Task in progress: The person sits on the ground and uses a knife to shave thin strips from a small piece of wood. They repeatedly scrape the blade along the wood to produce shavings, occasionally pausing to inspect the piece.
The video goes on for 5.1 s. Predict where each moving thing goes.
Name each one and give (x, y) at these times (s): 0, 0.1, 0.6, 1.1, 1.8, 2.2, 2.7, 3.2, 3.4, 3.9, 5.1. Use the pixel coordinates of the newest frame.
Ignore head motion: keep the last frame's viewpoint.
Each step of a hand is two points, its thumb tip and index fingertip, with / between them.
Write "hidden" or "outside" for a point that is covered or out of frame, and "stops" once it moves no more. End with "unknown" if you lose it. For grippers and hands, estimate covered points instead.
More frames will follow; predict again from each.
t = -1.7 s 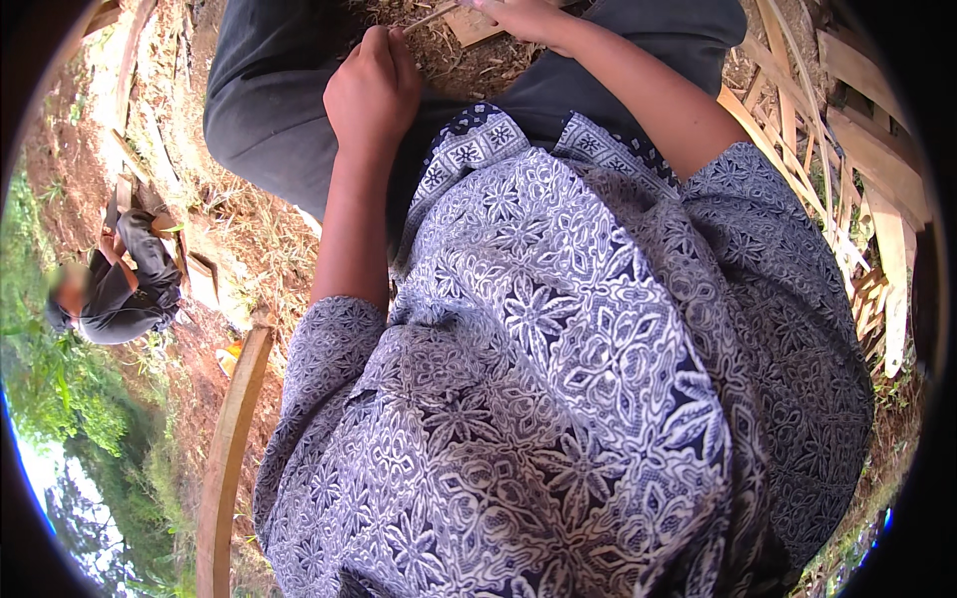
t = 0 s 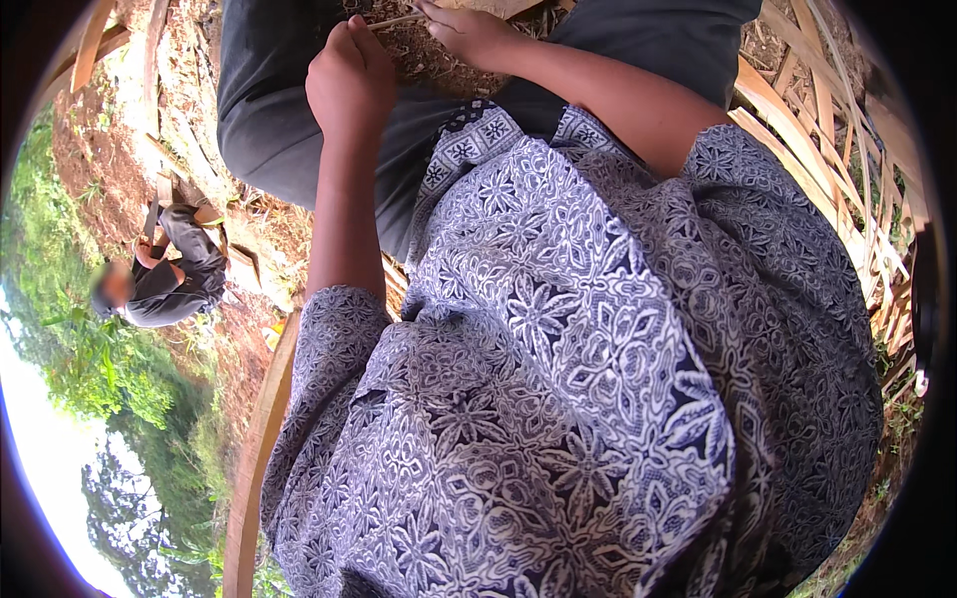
thin wooden stick: (396, 21) (390, 26) (396, 22) (407, 23) (377, 28) (376, 12) outside hidden hidden outside hidden
left hand: (361, 20)/(364, 53) (356, 26)/(363, 58) (344, 33)/(357, 62) (367, 32)/(372, 61) (359, 28)/(367, 61) (316, 57)/(365, 60) (388, 1)/outside unknown
right hand: (427, 26)/(417, 5) (417, 35)/(406, 9) (441, 20)/outside (444, 8)/outside (392, 43)/(372, 28) outside unknown

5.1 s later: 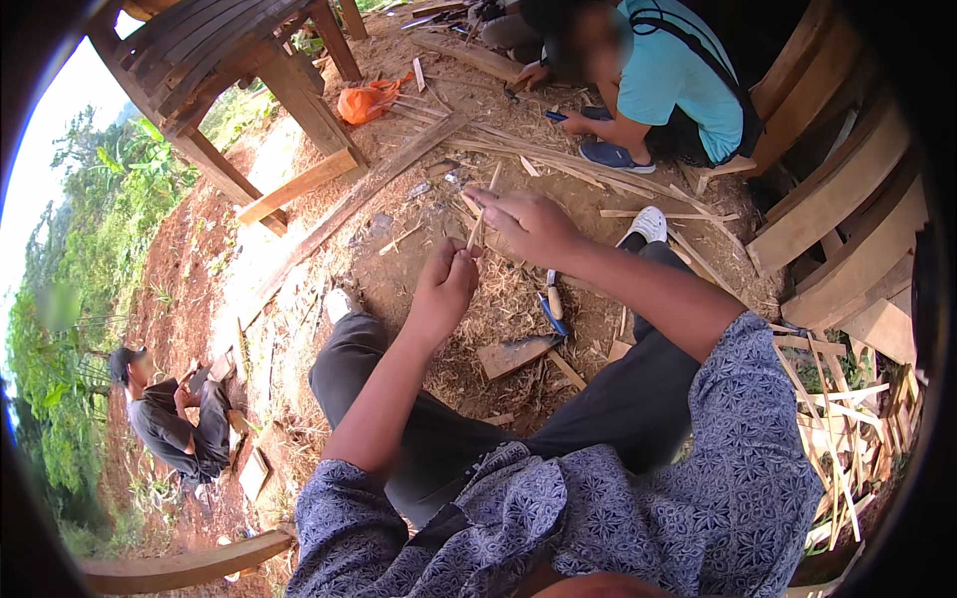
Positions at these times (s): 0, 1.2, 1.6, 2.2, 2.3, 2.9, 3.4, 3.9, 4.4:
thin wooden stick: (483, 209) (470, 158) (471, 159) (469, 160) (471, 159) (467, 159) (481, 173) (477, 159) (477, 172)
small folded piece of sandpaper: (470, 202) (485, 116) (450, 180) (485, 123) (463, 159) (458, 158) (512, 132) (525, 120) (503, 130)
left hand: (468, 251)/(477, 257) (455, 198)/(456, 196) (448, 201)/(450, 201) (448, 192)/(460, 195) (447, 195)/(462, 200) (444, 204)/(458, 209) (452, 210)/(464, 217) (452, 205)/(455, 208) (459, 212)/(457, 209)
right hand: (493, 208)/(471, 187) (486, 138)/(473, 127) (475, 172)/(461, 160) (497, 132)/(489, 123) (472, 165)/(457, 148) (472, 162)/(456, 149) (519, 138)/(513, 125) (524, 131)/(509, 109) (510, 129)/(494, 115)

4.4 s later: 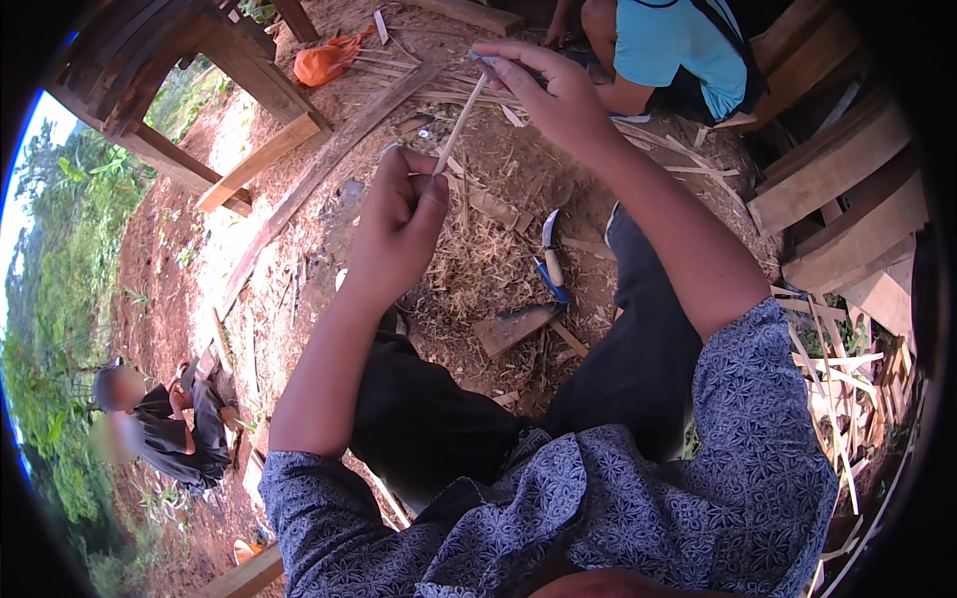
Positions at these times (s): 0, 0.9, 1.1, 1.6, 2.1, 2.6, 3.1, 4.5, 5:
thin wooden stick: (461, 123) (464, 115) (453, 107) (451, 87) (560, 98) (485, 196) (481, 301) (490, 316) (483, 313)
curved knife with wooden handle: (549, 250) (549, 250) (549, 250) (549, 250) (549, 250) (549, 250) (547, 252) (522, 325) (508, 329)
small folded piece of sandpaper: (490, 66) (494, 48) (452, 89) (522, 107) (656, 75) (618, 208) hidden hidden (520, 338)
left hand: (440, 180)/(436, 175) (438, 177)/(435, 160) (429, 177)/(425, 160) (407, 162)/(427, 154) (480, 113)/(488, 107) (473, 184)/(467, 176) (474, 284)/(472, 281) (464, 300)/(452, 297) (454, 297)/(448, 298)
right hand: (501, 64)/(477, 47) (504, 60)/(484, 44) (465, 105)/(444, 94) (502, 114)/(493, 103) (629, 71)/(617, 92) (598, 176)/(592, 193) (545, 254)/(567, 246) (524, 341)/(523, 322) (512, 341)/(507, 325)

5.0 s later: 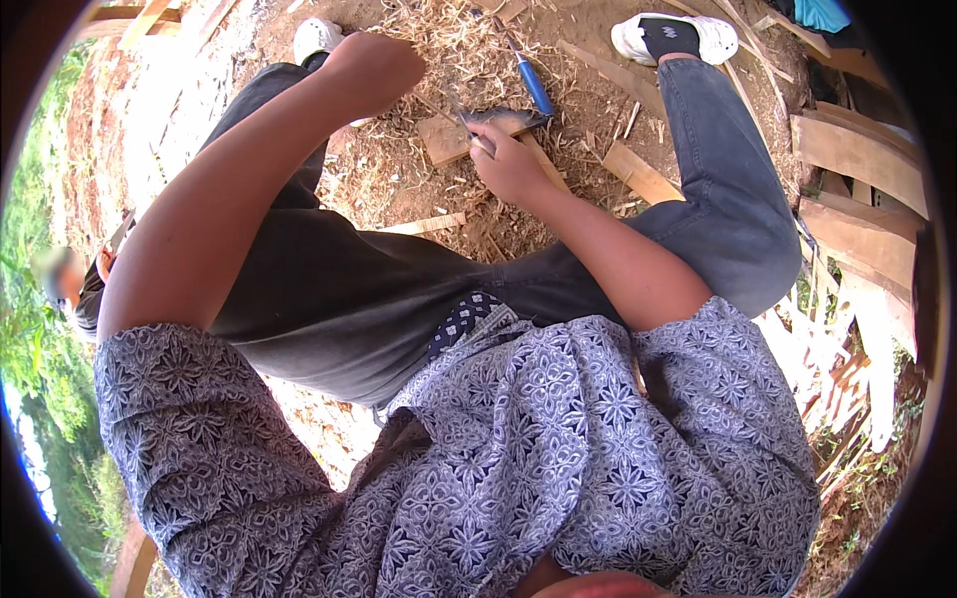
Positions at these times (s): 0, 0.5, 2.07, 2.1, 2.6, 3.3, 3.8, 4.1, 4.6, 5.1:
thin wooden stick: (437, 108) (437, 113) (434, 115) (435, 116) (434, 129) (426, 124) stops
curved knife with wooden handle: (471, 133) (463, 136) (465, 138) (464, 138) (460, 138) (448, 152) (440, 147) (449, 145) (461, 139) (445, 143)
small folded piece of sandpaper: (486, 147) (481, 152) (480, 149) (480, 151) (476, 153) (472, 171) (460, 162) (468, 160) (479, 153) (463, 156)
left hand: (397, 83)/(389, 84) (407, 89)/(393, 88) (393, 94)/(384, 100) (392, 95)/(384, 101) (395, 134)/(380, 126) (385, 119)/(374, 114) (386, 113)/(373, 108) (385, 116)/(370, 110) (383, 109)/(368, 105) (383, 108)/(366, 105)
right hand: (473, 149)/(471, 127) (470, 154)/(465, 133) (467, 152)/(461, 134) (468, 153)/(463, 136) (465, 159)/(456, 138) (464, 171)/(453, 149) (456, 159)/(444, 136) (455, 161)/(444, 141) (468, 160)/(455, 140) (463, 158)/(452, 139)

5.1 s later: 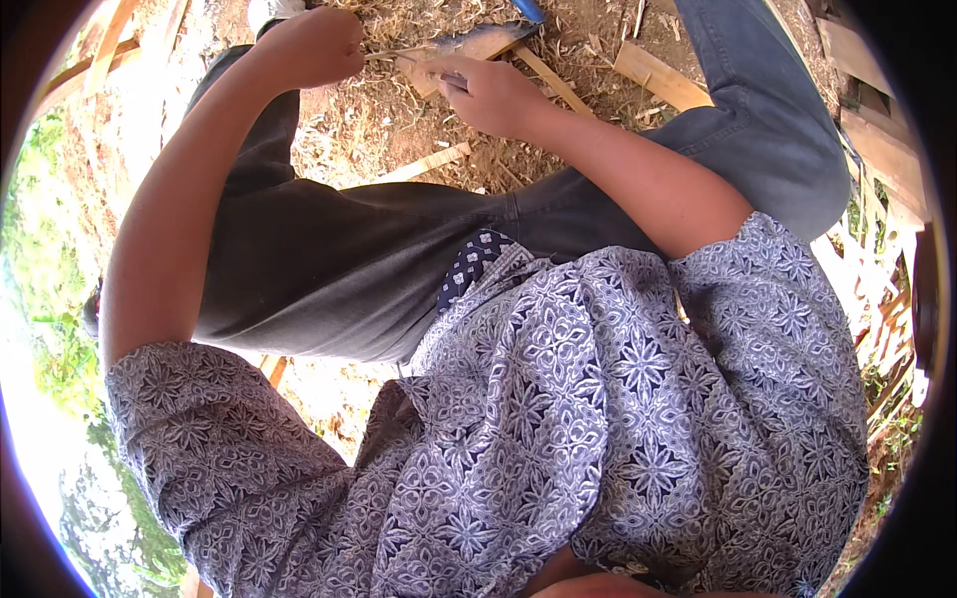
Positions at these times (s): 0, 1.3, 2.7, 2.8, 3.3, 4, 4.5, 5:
curved knife with wooden handle: (434, 72) (448, 61) (449, 62) (438, 67) (459, 63) (450, 60) (437, 59) (459, 57)
small folded piece of sandpaper: (456, 82) (469, 68) (470, 69) (460, 74) (479, 72) (470, 68) (460, 65) (480, 65)

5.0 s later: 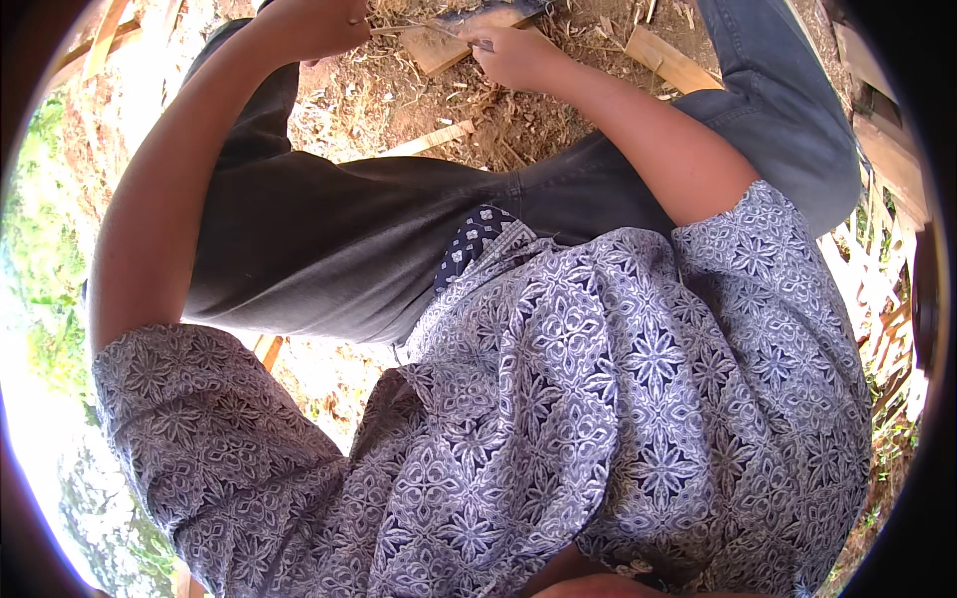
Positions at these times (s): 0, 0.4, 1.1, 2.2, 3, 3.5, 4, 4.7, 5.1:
thin wooden stick: (402, 28) (400, 30) (398, 34) (398, 37) (392, 36) (398, 35) (396, 36) outside hidden
curved knife with wooden handle: (461, 37) (454, 38) (447, 39) (446, 42) (432, 52) (453, 44) (456, 41) outside outside
small folded piece of sandpaper: (483, 45) (476, 45) (469, 44) (467, 48) (457, 61) (474, 52) (477, 47) outside hidden
left hand: (353, 29)/(332, 37) (348, 39)/(328, 48) (347, 38)/(326, 48) (350, 44)/(335, 40) (350, 49)/(331, 43) (348, 49)/(333, 45) (338, 55)/(332, 50) (282, 145)/(259, 179) (238, 29)/(279, 80)
right hand: (470, 51)/(456, 39) (461, 49)/(442, 35) (468, 46)/(452, 35) (459, 53)/(442, 41) (449, 65)/(426, 41) (465, 53)/(443, 35) (470, 56)/(459, 40) outside unknown

